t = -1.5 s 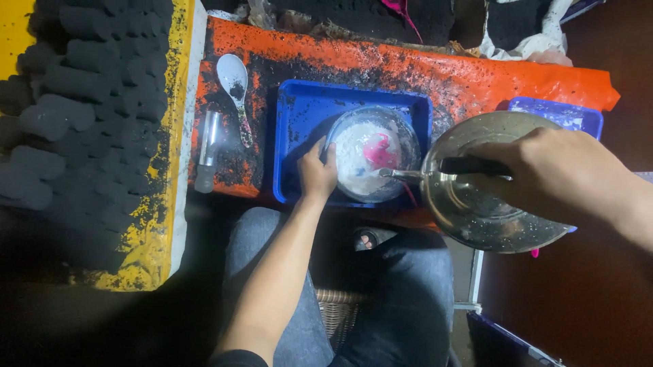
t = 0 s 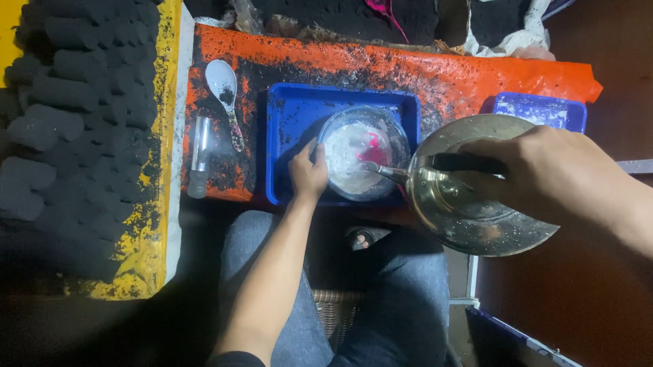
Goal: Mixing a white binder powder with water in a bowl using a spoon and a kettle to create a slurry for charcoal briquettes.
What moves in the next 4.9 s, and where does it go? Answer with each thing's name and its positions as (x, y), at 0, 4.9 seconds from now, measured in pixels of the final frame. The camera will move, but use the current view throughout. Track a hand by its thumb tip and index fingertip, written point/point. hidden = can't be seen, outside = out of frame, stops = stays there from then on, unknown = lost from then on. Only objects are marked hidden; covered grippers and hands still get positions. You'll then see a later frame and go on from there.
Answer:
round mixing bowl with handle: (362, 153) (353, 144)

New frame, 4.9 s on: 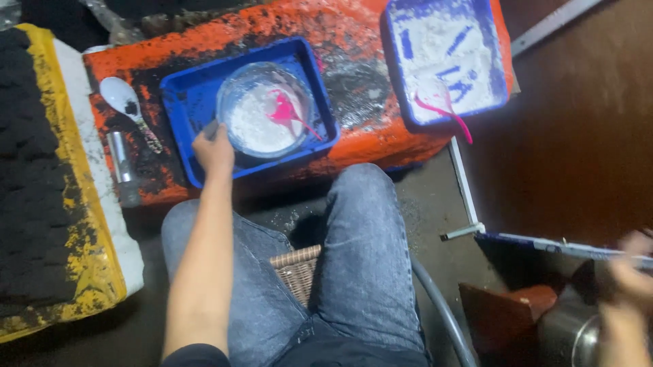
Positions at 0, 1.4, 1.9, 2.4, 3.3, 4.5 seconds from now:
pink plastic mixing spoon: (292, 115) (297, 99) (295, 115) (287, 100) (299, 124) (278, 117)
left hand: (224, 124)/(221, 121) (217, 113)/(223, 111) (217, 113)/(222, 110) (215, 113)/(222, 112) (213, 112)/(223, 116) (216, 106)/(225, 107)

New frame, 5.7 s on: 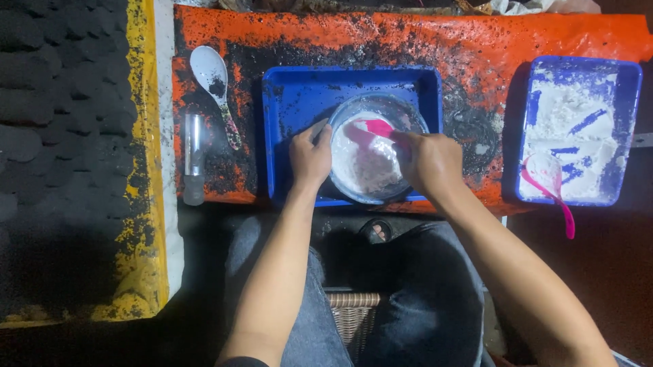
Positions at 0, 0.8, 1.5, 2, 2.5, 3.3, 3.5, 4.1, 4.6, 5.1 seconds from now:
pink plastic mixing spoon: (384, 131) (392, 122) (374, 153) (392, 164) (366, 177) (359, 172) (372, 168) (355, 168) (358, 162) (378, 170)
right hand: (400, 150)/(397, 145) (411, 147)/(406, 133) (393, 164)/(386, 154) (421, 178)/(410, 171) (411, 170)/(399, 174) (395, 174)/(388, 181) (405, 171)/(394, 178) (390, 181)/(377, 180) (402, 177)/(397, 180) (412, 189)/(405, 185)

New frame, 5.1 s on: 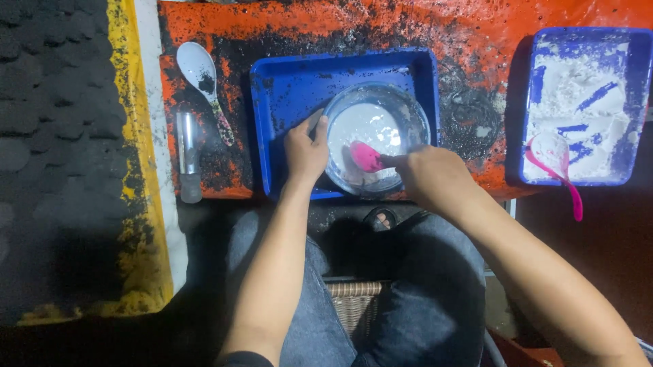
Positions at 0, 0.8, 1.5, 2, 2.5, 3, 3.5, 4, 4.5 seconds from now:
pink plastic mixing spoon: (371, 159) (364, 172) (365, 173) (379, 176) (364, 182) (362, 180) (368, 156) (379, 178) (374, 187)
left hand: (326, 113)/(326, 113) (329, 172)/(316, 159) (332, 175)/(321, 161) stops
right hand: (406, 176)/(400, 173) (386, 167)/(380, 159) (392, 168)/(386, 164) (402, 165)/(402, 162) (391, 181)/(391, 183) (392, 191)/(386, 186) (399, 162)/(393, 161) (394, 165)/(396, 159) (397, 193)/(401, 192)

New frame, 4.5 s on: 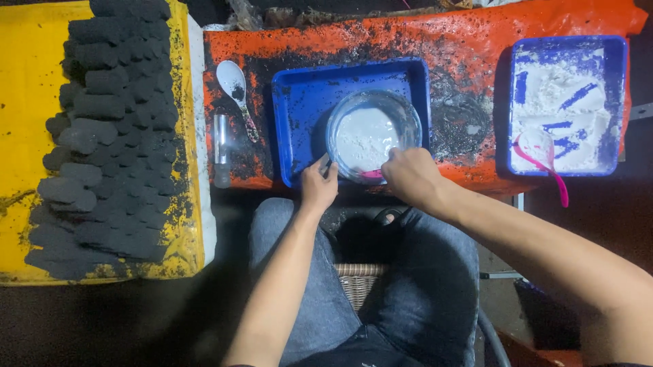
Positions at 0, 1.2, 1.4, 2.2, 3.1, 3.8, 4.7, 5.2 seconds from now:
pink plastic mixing spoon: (374, 174) (365, 158) (365, 149) (396, 161) (390, 167) (373, 143) (390, 133) (390, 120)
right hand: (395, 178)/(398, 178) (385, 168)/(381, 163) (387, 157)/(383, 155) (406, 143)/(407, 143) (418, 174)/(421, 180) (396, 144)/(391, 145) (407, 146)/(407, 136) (411, 128)/(413, 130)

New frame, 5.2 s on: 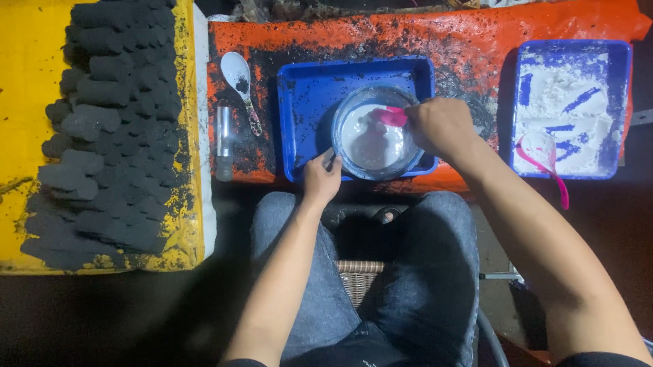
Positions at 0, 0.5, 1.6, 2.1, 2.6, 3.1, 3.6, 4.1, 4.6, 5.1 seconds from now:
pink plastic mixing spoon: (396, 117) (392, 121) (397, 131) (389, 111) (378, 148) (393, 108) (384, 136) (390, 152) (392, 127) (398, 120)
right hand: (416, 126)/(418, 129) (414, 137)/(415, 144) (419, 153)/(416, 149) (403, 128)/(398, 123) (398, 159)/(389, 150) (410, 122)/(410, 118) (401, 144)/(397, 138) (408, 162)/(401, 158) (406, 141)/(402, 132) (416, 136)/(415, 134)

